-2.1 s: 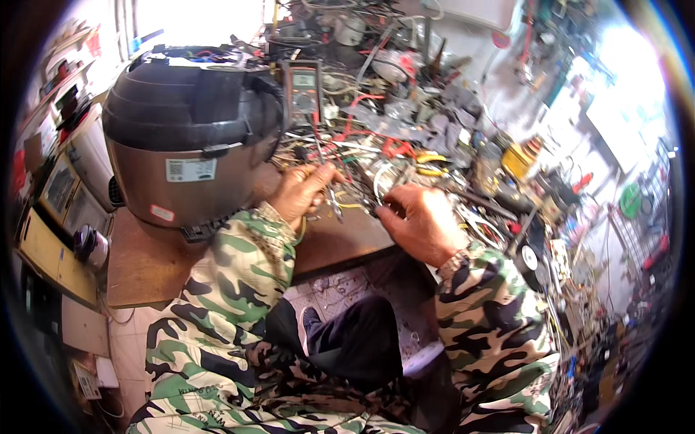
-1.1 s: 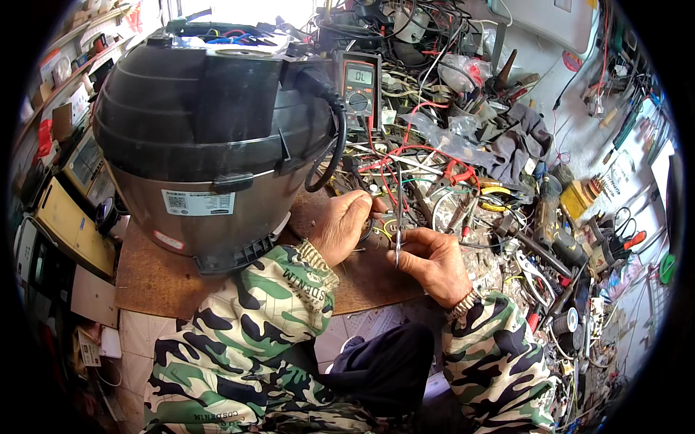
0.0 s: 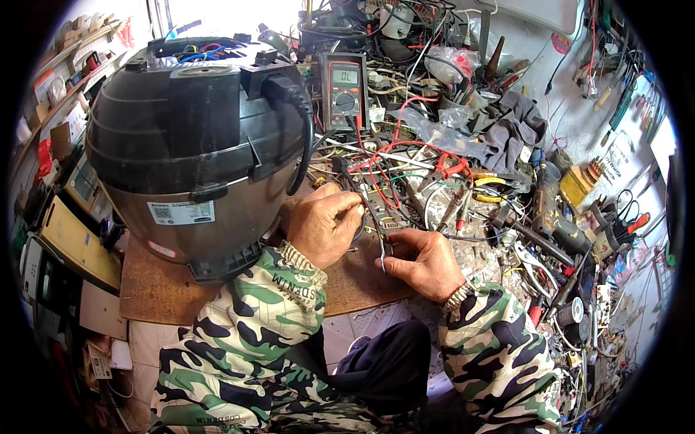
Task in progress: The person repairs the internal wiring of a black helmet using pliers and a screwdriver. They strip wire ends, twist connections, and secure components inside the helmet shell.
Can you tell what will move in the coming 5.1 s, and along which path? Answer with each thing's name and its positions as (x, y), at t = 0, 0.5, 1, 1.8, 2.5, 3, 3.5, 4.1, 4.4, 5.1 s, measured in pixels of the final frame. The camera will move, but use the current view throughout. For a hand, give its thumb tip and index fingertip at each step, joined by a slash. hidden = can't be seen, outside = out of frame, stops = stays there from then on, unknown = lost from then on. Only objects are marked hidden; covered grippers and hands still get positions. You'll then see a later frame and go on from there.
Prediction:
small metal scissors: (378, 230) (380, 233) (379, 232) (379, 252) (380, 257) (381, 257) (383, 259) (387, 261) (379, 259) (363, 234)
long yellow-green wire: (367, 229) (371, 231) (371, 231) (379, 227) (381, 228) (381, 228) (382, 227) (385, 227) (377, 228) (381, 222)
left hand: (360, 209)/(361, 201) (359, 213)/(359, 208) (356, 209)/(356, 204) (361, 236)/(361, 231) (362, 241)/(363, 235) (365, 242)/(364, 235) (366, 247)/(369, 239) (371, 246)/(374, 239) (365, 248)/(366, 242) (336, 197)/(337, 200)
right hand: (381, 263)/(386, 242) (383, 268)/(376, 257) (384, 267)/(377, 257) (396, 277)/(404, 263) (400, 283)/(409, 269) (400, 287)/(413, 271) (403, 284)/(418, 275) (409, 287)/(421, 274) (402, 289)/(412, 272) (401, 252)/(400, 244)

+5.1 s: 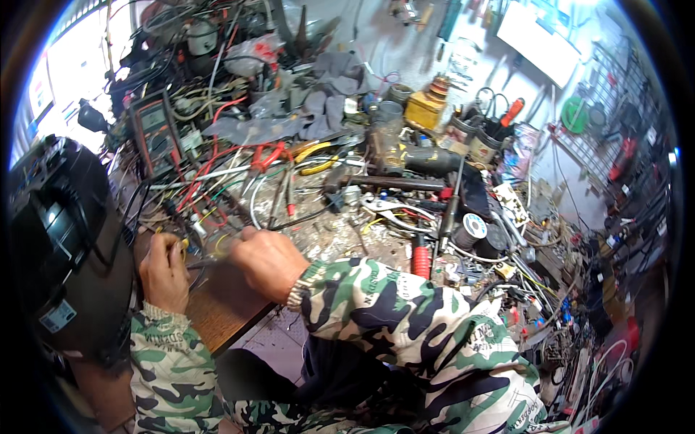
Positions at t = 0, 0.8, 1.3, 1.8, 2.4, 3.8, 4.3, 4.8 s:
long yellow-green wire: (219, 244) (219, 245) (219, 246) (217, 244) (217, 244) hidden (157, 365) (279, 416)
black and yellow cordless drill: (407, 155) (401, 152) (384, 137) (284, 130) (291, 149) stops
grey-handled wire stripper pliers: hidden hidden hidden hidden hidden (566, 82) (269, 355) (297, 389)
left hand: (171, 242)/(173, 244) (182, 248)/(178, 239) (190, 251)/(187, 247) (186, 254)/(182, 253) (185, 251)/(183, 243) (179, 237)/(174, 231) (140, 380)/(135, 373) (272, 419)/(265, 417)
right hand: (250, 262)/(246, 256) (429, 169)/(429, 152) (402, 151)/(421, 142) (292, 146)/(300, 137) (450, 125)/(456, 118) (574, 107)/(563, 106) (276, 401)/(266, 387) (312, 423)/(295, 422)

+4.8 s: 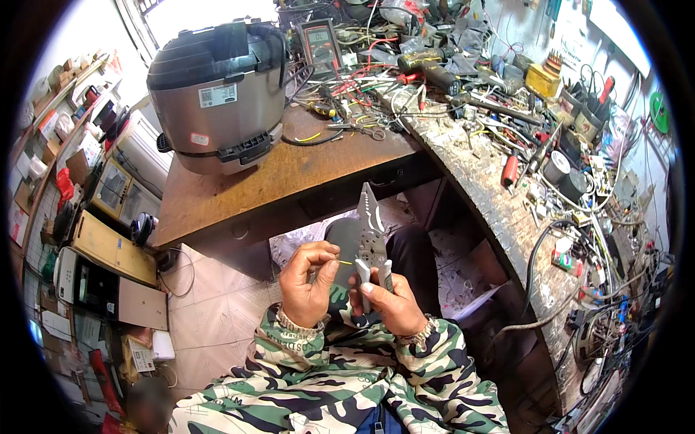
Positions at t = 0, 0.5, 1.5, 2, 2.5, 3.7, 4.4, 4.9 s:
long yellow-green wire: (341, 261) (334, 281) (299, 261) (329, 260) (363, 262) (359, 267) (356, 270) (338, 152)
grey-handled wire stripper pliers: (371, 244) (378, 264) (359, 280) (337, 295) (345, 284) (341, 285) (343, 291) (322, 178)
left hand: (334, 261)/(329, 257) (358, 286)/(350, 279) (289, 262)/(290, 256) (303, 266)/(300, 261) (324, 270)/(326, 265) (327, 274)/(328, 277) (325, 274)/(326, 278) (296, 158)/(302, 165)
right hand: (364, 284)/(349, 282) (367, 304)/(352, 301) (352, 321)/(344, 301) (343, 327)/(338, 318) (346, 321)/(338, 310) (348, 322)/(347, 325) (347, 322)/(345, 295) (331, 221)/(336, 204)

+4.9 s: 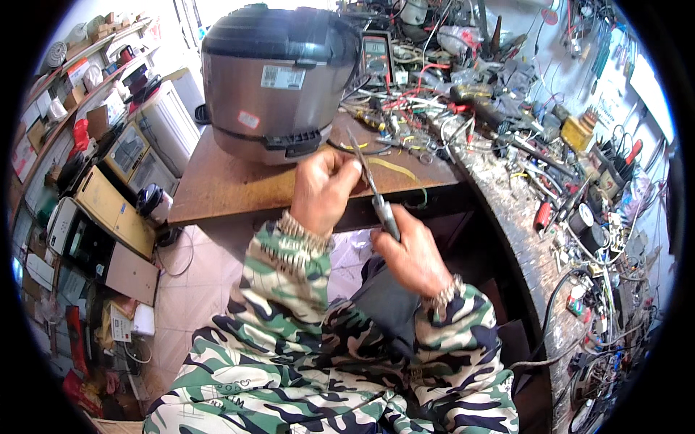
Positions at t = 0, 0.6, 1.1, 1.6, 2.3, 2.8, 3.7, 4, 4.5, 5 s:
long yellow-green wire: (396, 168) (411, 141) (411, 136) hidden hidden hidden hidden hidden hidden hidden
grey-handled wire stripper pliers: (374, 190) (417, 123) (426, 119) (432, 118) (436, 122) (439, 121) (417, 138) (418, 138) (433, 117) (402, 121)
left hand: (354, 164)/(357, 173) (404, 103)/(407, 113) (405, 103)/(405, 110) (350, 166)/(347, 169) (386, 159)/(383, 154) (385, 160)/(382, 155) (356, 178)/(353, 172) stops
right hand: (376, 235)/(380, 219) (415, 150)/(416, 154) (420, 140)/(419, 145) (422, 141)/(422, 147) (424, 143)/(423, 148) (427, 144)/(425, 150) (414, 145)/(435, 126) (421, 150)/(432, 123) (424, 132)/(436, 118) (393, 142)/(401, 140)

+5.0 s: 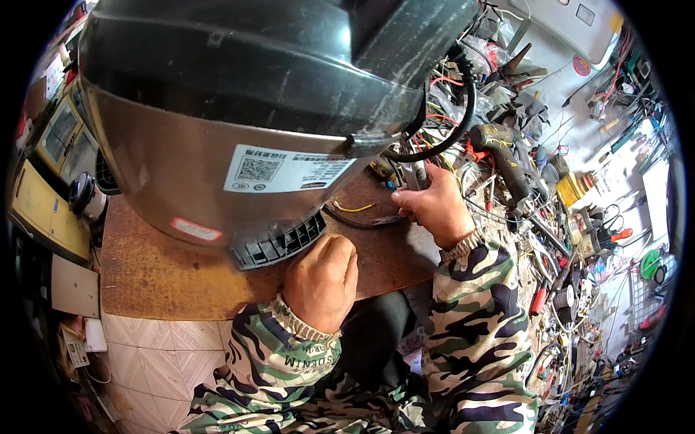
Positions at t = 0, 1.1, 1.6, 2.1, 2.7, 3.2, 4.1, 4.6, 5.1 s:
short yellow wire piece: (354, 208) hidden (390, 181) (400, 194) (406, 202) (415, 172) (433, 197) (431, 192) (430, 192)
grey-handled wire stripper pliers: (413, 165) (454, 173) (449, 173) (427, 169) (428, 166) (457, 238) (425, 226) (421, 221) (421, 222)
left hand: (352, 257)/(349, 255) (356, 203)/(356, 198) (387, 181)/(380, 179) (397, 190)/(389, 184) (393, 202)/(386, 198) (393, 182)/(385, 181) (407, 208)/(403, 197) (406, 203)/(399, 191) (405, 201)/(398, 190)
right hand: (398, 195)/(405, 188) (435, 197)/(425, 190) (410, 210)/(415, 191) (398, 204)/(406, 185) (419, 205)/(425, 183) (450, 275)/(474, 241) (423, 271)/(450, 230) (421, 265)/(442, 227) (419, 267)/(440, 226)

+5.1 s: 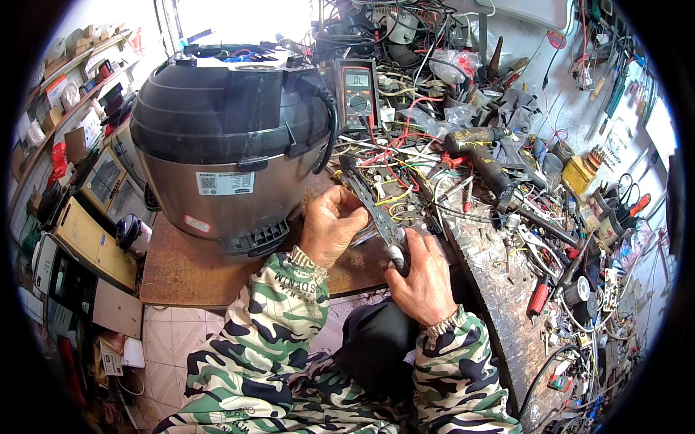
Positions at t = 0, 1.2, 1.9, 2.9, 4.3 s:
short yellow wire piece: (391, 200) (375, 206) (319, 272) hidden hidden
grey-handled wire stripper pliers: (387, 228) (386, 204) (386, 213) stops
left hand: (366, 211)/(362, 203) (365, 205)/(359, 202) (307, 276)/(298, 273) (293, 272)/(284, 271) (293, 280)/(285, 276)
right hand: (391, 268)/(409, 230) (390, 221)/(412, 195) (330, 278)/(335, 269) (342, 280)/(343, 270) (406, 272)/(409, 261)

